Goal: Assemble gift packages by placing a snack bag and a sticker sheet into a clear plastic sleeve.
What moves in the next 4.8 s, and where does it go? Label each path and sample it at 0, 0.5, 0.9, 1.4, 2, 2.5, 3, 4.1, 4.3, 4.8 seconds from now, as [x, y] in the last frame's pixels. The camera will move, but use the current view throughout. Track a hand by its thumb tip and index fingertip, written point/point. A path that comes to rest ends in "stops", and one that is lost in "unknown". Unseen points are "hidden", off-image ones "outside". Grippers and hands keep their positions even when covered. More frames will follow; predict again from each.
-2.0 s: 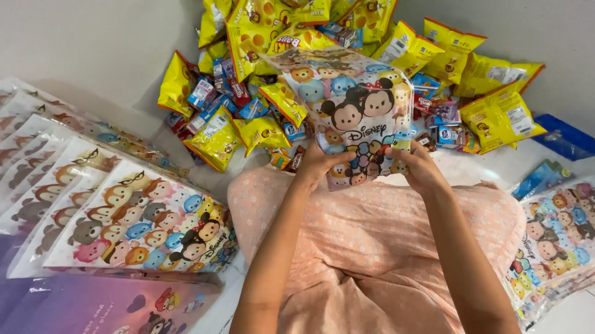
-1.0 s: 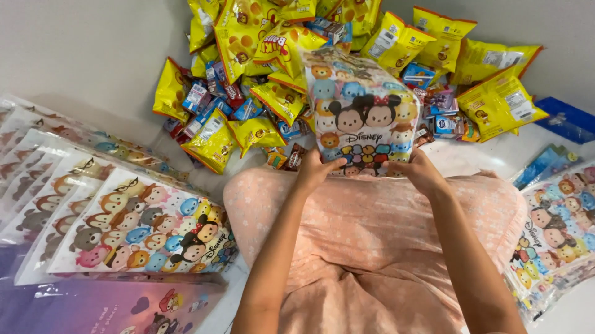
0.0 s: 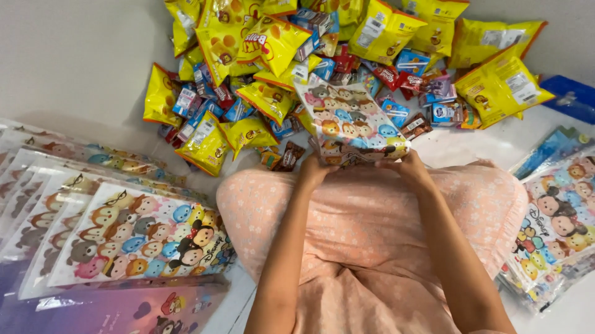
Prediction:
Disney Tsum Tsum plastic gift bag: [355, 125] [378, 139] [386, 141] [387, 147] [407, 147] [403, 146] [370, 170] [403, 148] [403, 135] [370, 153]
small dark snack packet: hidden hidden hidden hidden hidden hidden hidden [395, 93] [442, 57] hidden
left hand: [344, 169]/[327, 157] [346, 131]/[330, 138] [329, 135]/[336, 113] [347, 145]/[356, 136] [378, 181]/[377, 152] [361, 179]/[356, 176] [320, 208]/[324, 198] [352, 184]/[354, 166] [356, 170]/[357, 153] [351, 157]/[350, 149]
right hand: [378, 172]/[383, 154] [416, 129]/[434, 107] [422, 128]/[438, 114] [421, 142]/[435, 130] [428, 147]/[433, 138] [424, 102]/[413, 95] [397, 107]/[388, 101] [391, 101]/[395, 96] [439, 81]/[452, 51] [383, 156]/[359, 135]

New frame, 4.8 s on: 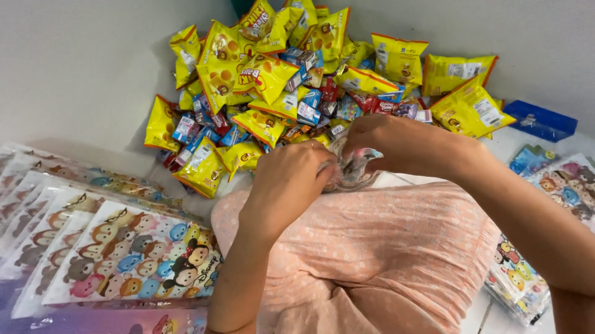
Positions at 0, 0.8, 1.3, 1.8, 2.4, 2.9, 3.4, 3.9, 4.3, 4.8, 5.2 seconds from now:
Disney Tsum Tsum plastic gift bag: [351, 167] [348, 154] [338, 152] [354, 145] [356, 140] [353, 149] [336, 167] [332, 173] [330, 164] [336, 150] [337, 141]
yellow Chiki Balls snack bag: [472, 111] [472, 111] [472, 111] [462, 112] [455, 126] [495, 39] [389, 74] [388, 106] [346, 151] hidden hidden
left hand: [334, 170]/[333, 164] [304, 133]/[306, 133] [288, 142]/[292, 140] [292, 148]/[297, 143] [304, 153]/[306, 146] [298, 164]/[308, 162] [306, 167]/[303, 165] [308, 163]/[300, 157] [302, 159]/[295, 157] [312, 167]/[293, 123] [308, 156]/[305, 155]
right hand: [363, 169]/[341, 152] [444, 123]/[430, 137] [413, 137]/[406, 129] [461, 103]/[480, 80] [456, 132]/[472, 111] [521, 49]/[520, 10] [394, 99]/[398, 63] [394, 126]/[394, 93] [371, 153]/[376, 114] [380, 154]/[381, 141] [396, 130]/[400, 125]

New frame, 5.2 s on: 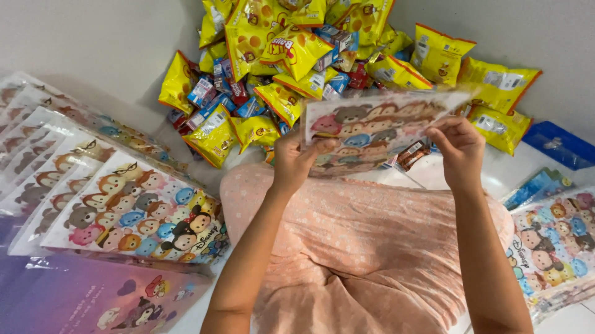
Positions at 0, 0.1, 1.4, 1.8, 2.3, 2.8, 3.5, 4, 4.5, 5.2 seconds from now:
Disney Tsum Tsum plastic gift bag: [377, 132] [371, 115] [173, 224] [164, 235] [165, 217] [161, 221] [139, 230] stops
left hand: [337, 142]/[333, 140] [329, 136]/[327, 133] [134, 257]/[137, 253] [151, 278]/[117, 296] [226, 222]/[196, 217] [233, 228]/[204, 219] [244, 197]/[212, 182] [268, 159]/[247, 135] [277, 148]/[252, 127] [277, 151]/[259, 128]
right hand: [427, 131]/[432, 126] [423, 128]/[427, 118] [382, 199]/[378, 190] [381, 201]/[378, 190] [377, 199]/[377, 190] [373, 199]/[374, 190] [384, 187]/[387, 176] [485, 239]/[506, 234] [490, 205]/[527, 216] [502, 217]/[508, 221]

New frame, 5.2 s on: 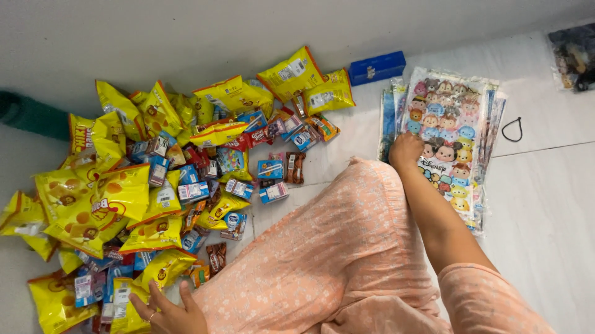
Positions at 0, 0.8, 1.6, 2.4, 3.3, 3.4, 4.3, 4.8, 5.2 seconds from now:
Disney Tsum Tsum plastic gift bag: [444, 139] [445, 140] [448, 141] [291, 50] [252, 194] [245, 186] [252, 183] stops
left hand: [183, 282]/[150, 282] [183, 282]/[152, 283] [182, 282]/[152, 283] [203, 277]/[186, 259] [242, 252]/[238, 251] [237, 244]/[231, 247] [259, 246]/[249, 249] [259, 242]/[245, 245] [243, 242]/[238, 245]
right hand: [401, 143]/[407, 141] [401, 144]/[416, 131] [412, 149]/[412, 145] [308, 142]/[309, 141] [282, 183]/[267, 179] [293, 203]/[267, 176] [283, 186]/[282, 176] [283, 214]/[284, 199] [292, 210]/[299, 199]

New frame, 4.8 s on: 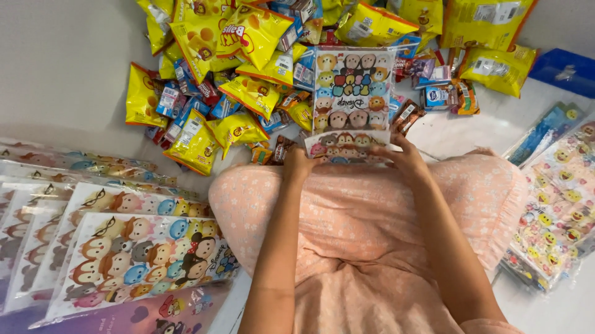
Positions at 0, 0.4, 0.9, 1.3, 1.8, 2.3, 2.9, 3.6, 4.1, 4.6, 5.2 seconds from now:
Disney Tsum Tsum plastic gift bag: [351, 104] [347, 104] [347, 102] [340, 108] [339, 103] [339, 108] [346, 103] [344, 102] [344, 102] [342, 101] [343, 96]
small blue and pink milk carton: hidden hidden hidden [383, 139] [388, 127] [403, 129] [346, 137] [342, 155] [350, 153] stops
brown wafer packet: [406, 117] [406, 117] [406, 117] [406, 117] [406, 117] [406, 117] [406, 117] [406, 117] [409, 118] [353, 146] [338, 151]
left hand: [325, 161]/[309, 155] [321, 151]/[313, 151] [334, 161]/[329, 152] [311, 161]/[317, 154] [297, 164]/[306, 150] [299, 165]/[307, 151] [312, 163]/[320, 143] [312, 163]/[321, 143] [313, 161]/[323, 140] [313, 164]/[322, 136] [324, 157]/[331, 152]
right hand: [372, 151]/[380, 138] [369, 154]/[381, 150] [364, 156]/[373, 144] [377, 155]/[387, 124] [382, 138]/[399, 126] [398, 137]/[413, 130] [346, 156]/[354, 127] [357, 160]/[355, 145] [393, 144]/[399, 131] [355, 154]/[361, 139] [348, 153]/[347, 138]

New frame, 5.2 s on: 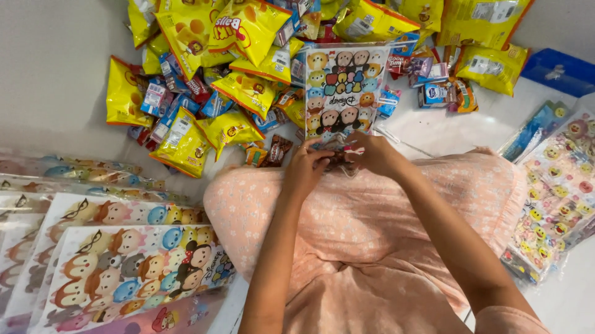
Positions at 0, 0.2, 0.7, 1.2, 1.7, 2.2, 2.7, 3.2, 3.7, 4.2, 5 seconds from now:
red and purple snack packets: [410, 66] [410, 66] [414, 70] [407, 103] [335, 152] [333, 149] [333, 142] [331, 144] [330, 148] [332, 147] [338, 145]
left hand: [325, 161]/[332, 155] [326, 159]/[332, 152] [323, 157]/[329, 149] [320, 157]/[324, 140] [314, 164]/[318, 139] [314, 161]/[320, 137] stops
right hand: [349, 155]/[347, 140] [386, 102]/[392, 93] [412, 71]/[425, 70] [428, 100]/[440, 106] [344, 142]/[337, 137] [404, 98]/[399, 86] [408, 77]/[404, 62] [407, 84]/[406, 75] [407, 104]/[404, 93] [418, 115]/[429, 81] [377, 74]/[375, 75]

